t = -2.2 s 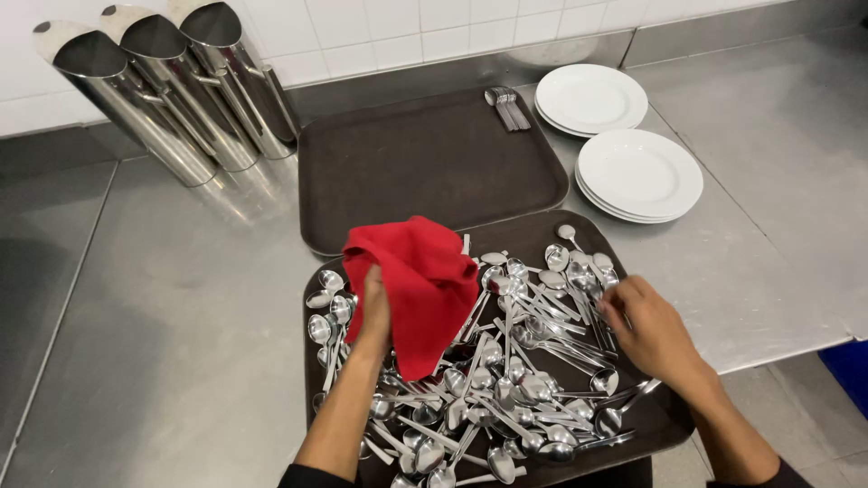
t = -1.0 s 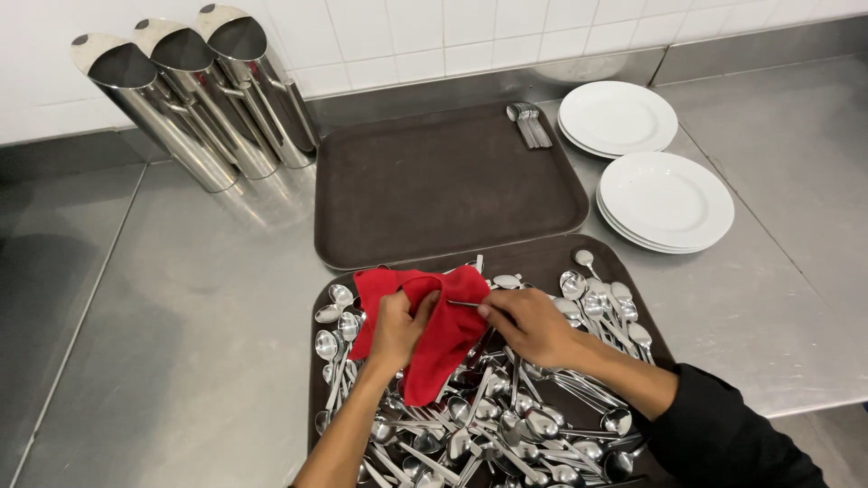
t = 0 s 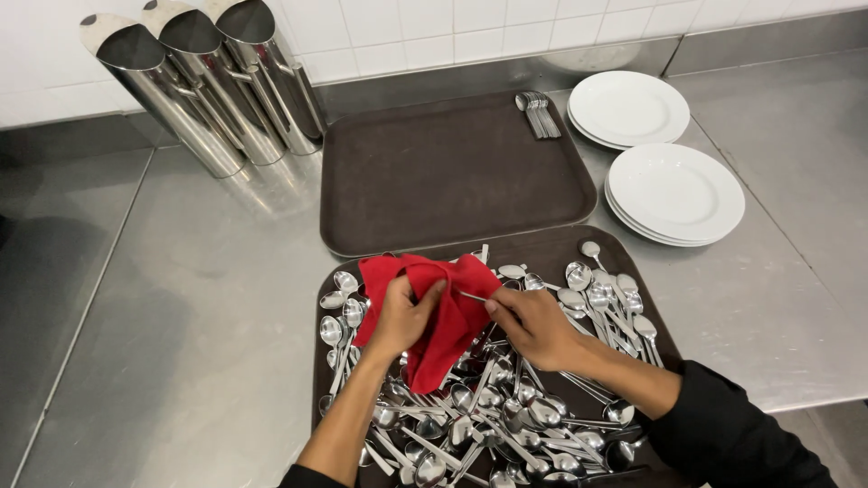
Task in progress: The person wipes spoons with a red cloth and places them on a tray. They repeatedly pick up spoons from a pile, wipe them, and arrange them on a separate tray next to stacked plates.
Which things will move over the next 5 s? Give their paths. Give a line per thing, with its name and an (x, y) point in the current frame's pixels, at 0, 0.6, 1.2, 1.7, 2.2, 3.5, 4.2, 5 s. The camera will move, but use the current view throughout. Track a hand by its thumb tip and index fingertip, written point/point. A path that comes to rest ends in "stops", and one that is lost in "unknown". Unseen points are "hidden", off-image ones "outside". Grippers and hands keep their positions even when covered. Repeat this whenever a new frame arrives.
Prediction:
left hand: (450, 280)/(451, 287) (456, 288)/(449, 283) (451, 279)/(442, 278) (442, 276)/(436, 280) (448, 274)/(440, 280) (470, 289)/(456, 294) (445, 274)/(434, 276) (453, 282)/(447, 293)

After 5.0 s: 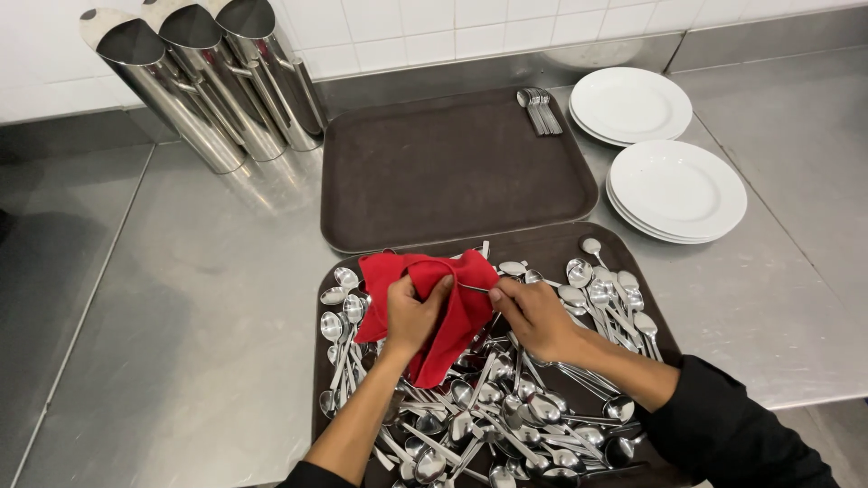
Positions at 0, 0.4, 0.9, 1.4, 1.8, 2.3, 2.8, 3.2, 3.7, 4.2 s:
small steel spoon: (476, 287) (476, 287) (477, 293) (480, 287) (469, 292) (465, 298) (457, 273) (454, 273) (459, 299) (453, 274)
left hand: (454, 278)/(448, 289) (453, 276)/(448, 283) (452, 272)/(451, 290) (447, 277)/(446, 293) (429, 268)/(426, 289) (429, 269)/(412, 274) (483, 289)/(474, 297) (480, 294)/(467, 297) (455, 283)/(450, 293) (482, 290)/(474, 298)
right hand: (494, 295)/(499, 310) (495, 294)/(500, 309) (494, 302)/(500, 314) (501, 296)/(506, 310) (489, 309)/(495, 318) (483, 317)/(493, 331) (484, 313)/(497, 329) (483, 324)/(500, 346) (475, 334)/(490, 354) (485, 324)/(498, 346)

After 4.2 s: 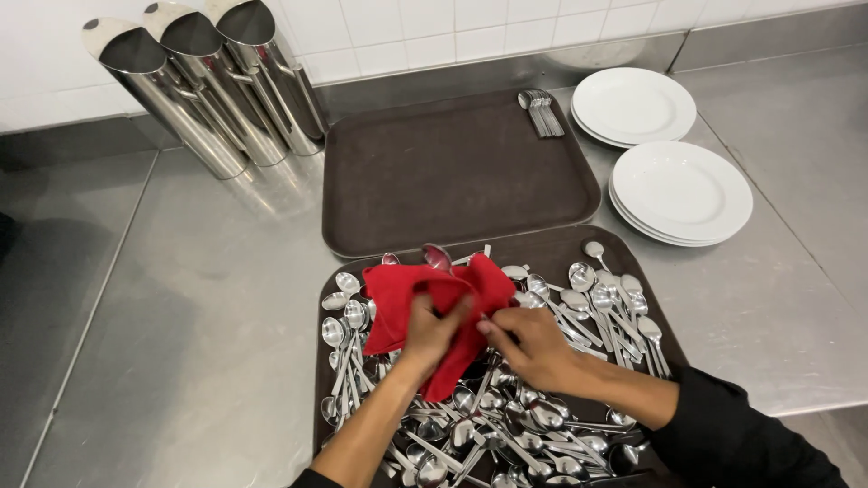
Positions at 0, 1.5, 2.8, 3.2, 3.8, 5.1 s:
small steel spoon: (453, 278) (451, 272) (510, 267) (519, 267) (507, 276) (562, 224)
left hand: (482, 294)/(475, 301) (493, 299)/(485, 306) (501, 308)/(487, 343) (504, 309)/(487, 344) (496, 307)/(480, 340) (490, 304)/(473, 335)
right hand: (485, 328)/(498, 350) (487, 320)/(498, 340) (503, 273)/(499, 290) (507, 273)/(503, 289) (495, 289)/(493, 305) (561, 219)/(553, 235)

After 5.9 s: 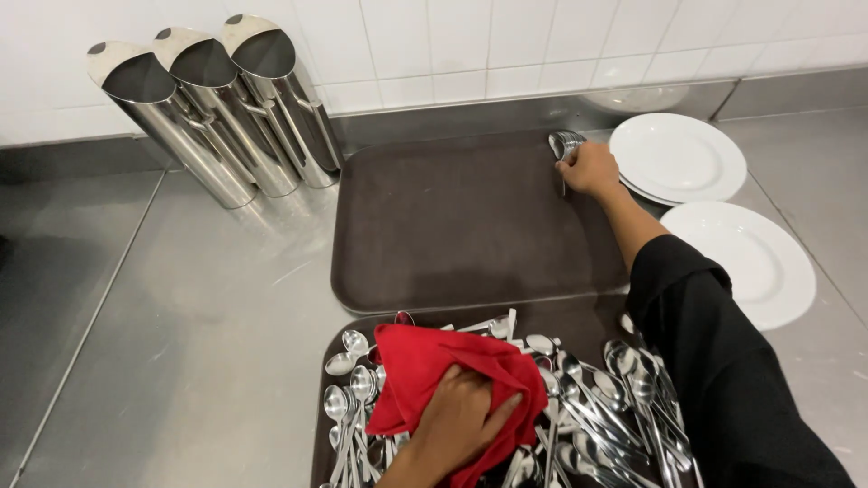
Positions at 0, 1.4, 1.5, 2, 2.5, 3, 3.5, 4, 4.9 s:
red cloth: (448, 373) (450, 377) (456, 382) (444, 355) (446, 361) (446, 389) (444, 387) (454, 390) (461, 392)
steel spoon: hidden hidden hidden (657, 416) (653, 416) (510, 378) (512, 388) (514, 391) (503, 388)
left hand: (521, 397)/(505, 396) (491, 363)/(477, 388) (476, 347)/(469, 374) (407, 336)/(397, 318) (421, 345)/(427, 315) (489, 364)/(454, 389) (509, 366)/(470, 389) (500, 374)/(472, 406) (475, 349)/(463, 370)
right hand: (558, 164)/(564, 171) (603, 278)/(614, 297) (639, 348)/(647, 354) (642, 429)/(651, 407) (645, 417)/(644, 404) (506, 387)/(505, 379) (512, 394)/(508, 404) (525, 401)/(519, 406) (521, 406)/(533, 425)

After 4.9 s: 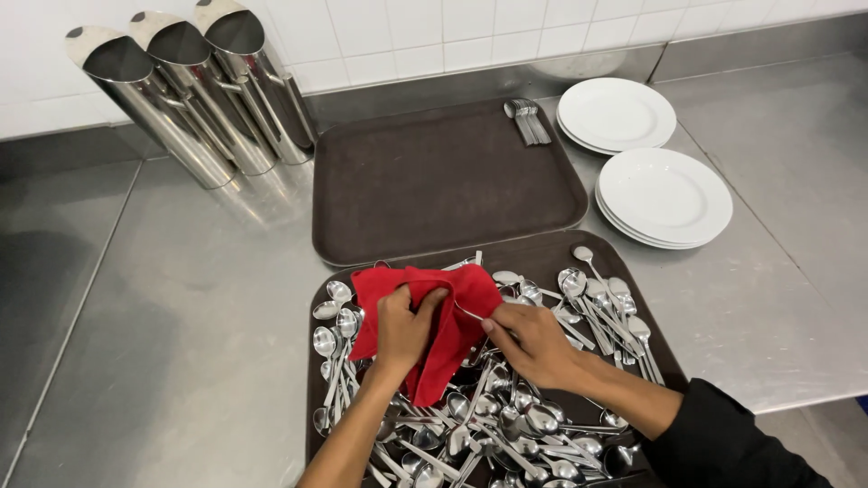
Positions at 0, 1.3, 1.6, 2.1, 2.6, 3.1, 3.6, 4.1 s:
red cloth: (434, 320) (432, 320) (427, 317) (419, 307) (423, 311) (432, 315) (418, 312) (430, 316)
steel spoon: (471, 313) (472, 316) (466, 311) (456, 297) (461, 281) (456, 326) (459, 281) (460, 328)
left hand: (444, 282)/(435, 302) (456, 297)/(441, 295) (430, 291)/(403, 319) (466, 296)/(460, 314) (481, 315)/(477, 325) (444, 295)/(441, 313) (481, 319)/(484, 315) (448, 294)/(453, 300)
right hand: (486, 325)/(498, 342) (485, 324)/(494, 341) (489, 319)/(498, 343) (481, 338)/(489, 348) (483, 339)/(484, 353) (464, 365)/(471, 378) (479, 342)/(483, 353) (467, 364)/(476, 382)

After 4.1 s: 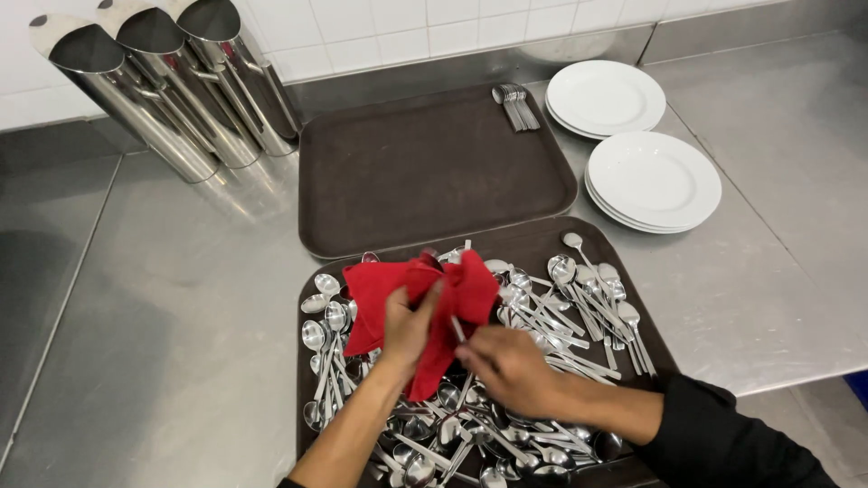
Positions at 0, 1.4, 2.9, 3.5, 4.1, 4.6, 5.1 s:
red cloth: (423, 306) (411, 305) (424, 302) (405, 287) (418, 299) (414, 312) (419, 311)
steel spoon: (453, 317) (459, 267) (549, 172) (541, 170) stops
steel spoon: hidden hidden hidden hidden (542, 287) (457, 304) (451, 305)
left hand: (440, 284)/(446, 289) (476, 297)/(476, 317) (409, 272)/(417, 293) (407, 269)/(412, 271) (393, 270)/(399, 258) (439, 271)/(413, 299) (421, 270)/(415, 287)
right hand: (461, 353)/(470, 371) (471, 329)/(485, 342) (551, 175)/(552, 177) (576, 265)/(576, 267) (546, 299)/(542, 289) (447, 316)/(445, 314) (459, 320)/(459, 333)

